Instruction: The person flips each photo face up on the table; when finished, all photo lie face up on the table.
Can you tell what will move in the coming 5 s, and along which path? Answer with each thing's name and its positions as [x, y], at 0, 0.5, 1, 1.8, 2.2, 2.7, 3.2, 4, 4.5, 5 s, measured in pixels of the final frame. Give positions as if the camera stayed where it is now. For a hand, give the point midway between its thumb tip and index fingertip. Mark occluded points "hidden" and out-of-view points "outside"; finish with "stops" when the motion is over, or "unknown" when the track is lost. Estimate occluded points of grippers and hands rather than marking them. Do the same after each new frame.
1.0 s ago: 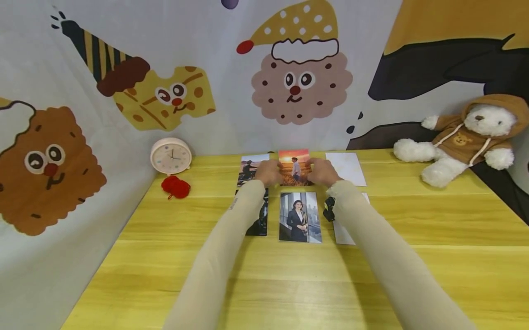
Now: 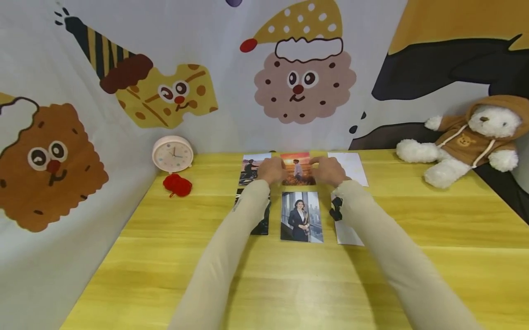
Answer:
photo of person seated on veranda: [348, 169] [348, 169] [346, 168] [343, 167] [342, 165] [341, 161] [337, 159] [336, 156] stops
left hand: [289, 171] [322, 170] [332, 170] [335, 175] [338, 170] [343, 162] [344, 154] [347, 161] [325, 157] [327, 158]
right hand: [313, 166] [345, 166] [358, 170] [344, 169] [341, 165] [342, 158] [345, 151] [352, 149] [357, 153] [359, 155]

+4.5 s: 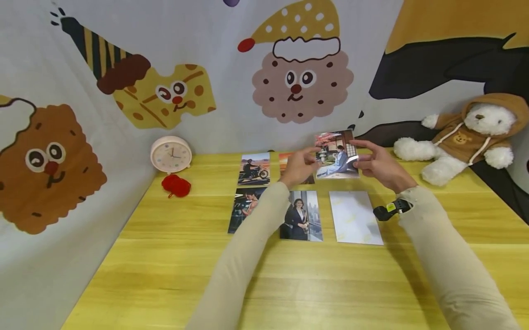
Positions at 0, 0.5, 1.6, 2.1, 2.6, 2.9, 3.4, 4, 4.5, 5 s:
photo of person seated on veranda: [336, 155] [338, 154] [337, 164] stops
left hand: [324, 156] [325, 157] [327, 175] [332, 173] [322, 181] [336, 206] [343, 217] [341, 214] [338, 210] [348, 205]
right hand: [355, 151] [357, 154] [352, 167] [353, 168] [369, 175] [374, 194] [370, 218] [359, 229] [347, 226] [351, 212]

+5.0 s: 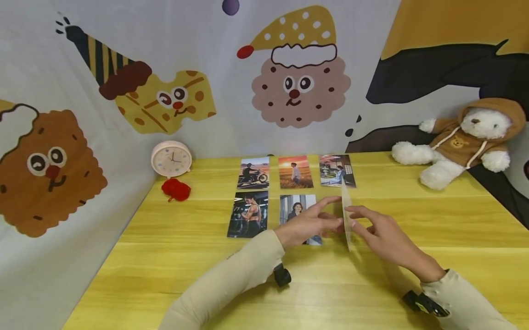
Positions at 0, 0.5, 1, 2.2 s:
green forest stream photo: [346, 214] [345, 206] [343, 202] [348, 216]
left hand: [346, 208] [353, 204] [346, 205] [334, 217]
right hand: [348, 215] [355, 199] [360, 205] [358, 220]

